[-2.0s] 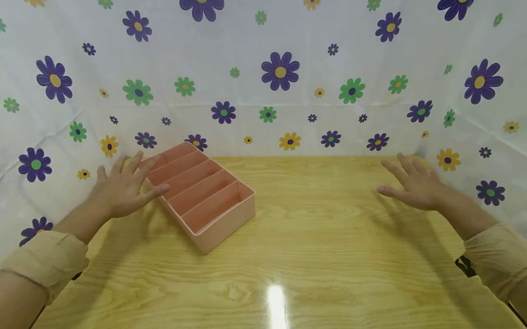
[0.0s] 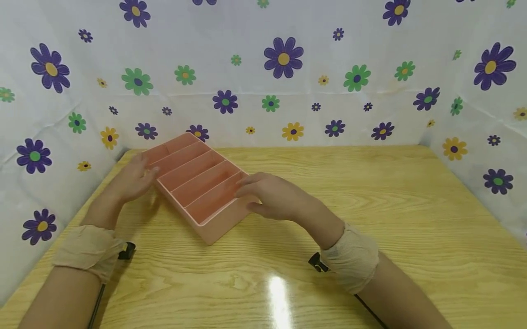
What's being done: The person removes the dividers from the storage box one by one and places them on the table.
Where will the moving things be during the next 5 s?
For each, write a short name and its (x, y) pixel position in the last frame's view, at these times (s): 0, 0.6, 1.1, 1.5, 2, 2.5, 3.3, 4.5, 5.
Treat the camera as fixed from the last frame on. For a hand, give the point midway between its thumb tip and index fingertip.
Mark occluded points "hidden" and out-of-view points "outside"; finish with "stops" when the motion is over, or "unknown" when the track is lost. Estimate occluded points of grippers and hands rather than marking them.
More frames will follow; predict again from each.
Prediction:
pink storage box: (198, 186) (202, 189) (215, 194) (223, 198) (236, 203) (264, 204) (287, 202) stops
pink plastic divider: (214, 195) (220, 198) (249, 198) (259, 199) (277, 201) (305, 198) (328, 192) stops
pink plastic divider: (198, 181) (204, 184) (223, 189) (235, 191) (252, 196) (278, 195) (299, 192) stops
pink plastic divider: (185, 168) (188, 173) (203, 179) (212, 185) (228, 192) (251, 193) (272, 193) stops
pink plastic divider: (175, 157) (176, 162) (185, 171) (192, 177) (203, 187) (225, 191) (246, 194) stops
left hand: (155, 159) (155, 170) (156, 183) (159, 162) (177, 183) (198, 192) (217, 195) stops
right hand: (237, 201) (239, 203) (263, 199) (278, 200) (297, 200) (321, 190) (325, 169) (311, 190) (308, 184)

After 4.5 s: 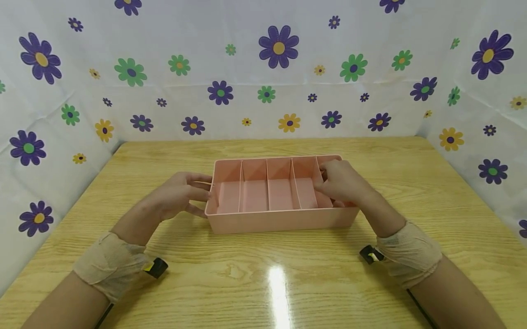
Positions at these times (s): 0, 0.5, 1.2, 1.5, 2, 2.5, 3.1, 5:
pink plastic divider: (324, 185) (323, 181) (326, 177) (326, 176) (328, 174) (342, 153) (358, 139) (341, 152)
right hand: (306, 182) (304, 176) (311, 171) (312, 170) (315, 167) (331, 137) (353, 138) (329, 166)

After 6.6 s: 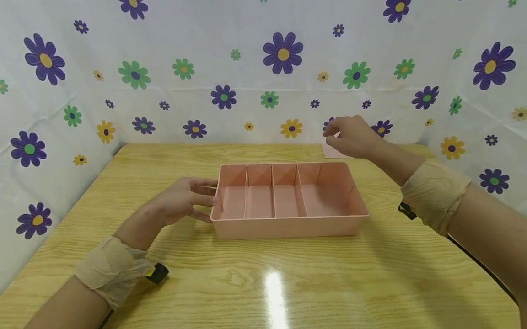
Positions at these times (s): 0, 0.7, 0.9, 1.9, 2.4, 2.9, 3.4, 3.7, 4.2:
pink plastic divider: (301, 191) (301, 190) (302, 191) (303, 187) (302, 183) (304, 175) (309, 151) (324, 137) (337, 118)
right hand: (314, 142) (286, 196) (286, 197) (289, 191) (291, 185) (287, 167) (294, 146) (306, 134) (331, 125)

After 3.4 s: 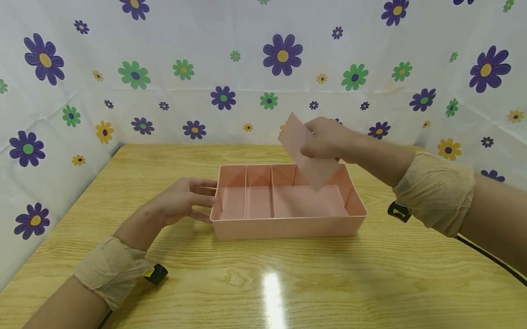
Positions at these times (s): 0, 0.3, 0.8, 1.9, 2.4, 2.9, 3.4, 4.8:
pink storage box: (287, 201) (286, 201) (287, 201) (288, 200) (272, 202) (267, 202) stops
pink plastic divider: (308, 152) (323, 138) (336, 119) hidden (344, 170) (345, 173) (343, 170) (341, 168)
pink plastic divider: (273, 192) (272, 192) (272, 192) (273, 190) (258, 191) stops
pink plastic divider: (245, 192) (245, 192) (245, 193) (246, 191) (231, 191) stops
left hand: (213, 191) (213, 191) (213, 191) (212, 189) (203, 184) stops
right hand: (293, 147) (306, 134) (330, 126) (327, 166) stops

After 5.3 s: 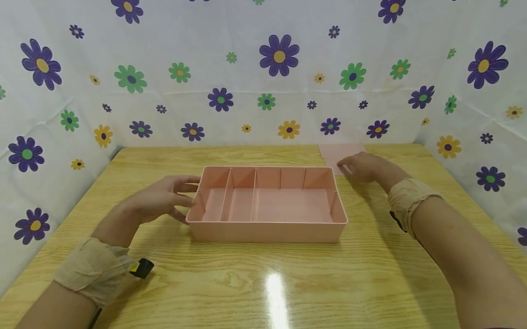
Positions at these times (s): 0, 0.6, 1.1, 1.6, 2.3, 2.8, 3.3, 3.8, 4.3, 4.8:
pink plastic divider: (254, 195) (257, 196) (258, 196) (261, 196) (262, 197) (262, 197) (262, 197) (262, 195) (264, 186) (269, 161)
right hand: (327, 167) (326, 167) (328, 162) (305, 144) (250, 198) (253, 206) (251, 204) (250, 200) (251, 190) (258, 159)

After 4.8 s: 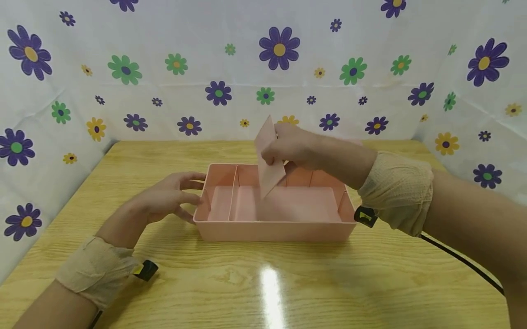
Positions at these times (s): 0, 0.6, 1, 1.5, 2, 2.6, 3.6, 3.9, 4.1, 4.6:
pink plastic divider: (269, 157) (318, 132) (361, 126) (390, 151) (393, 165) (388, 161) (380, 155) stops
right hand: (258, 155) (302, 132) (347, 128) (380, 150) (385, 159) (368, 169) (368, 155) (355, 133) (323, 131) (243, 177)

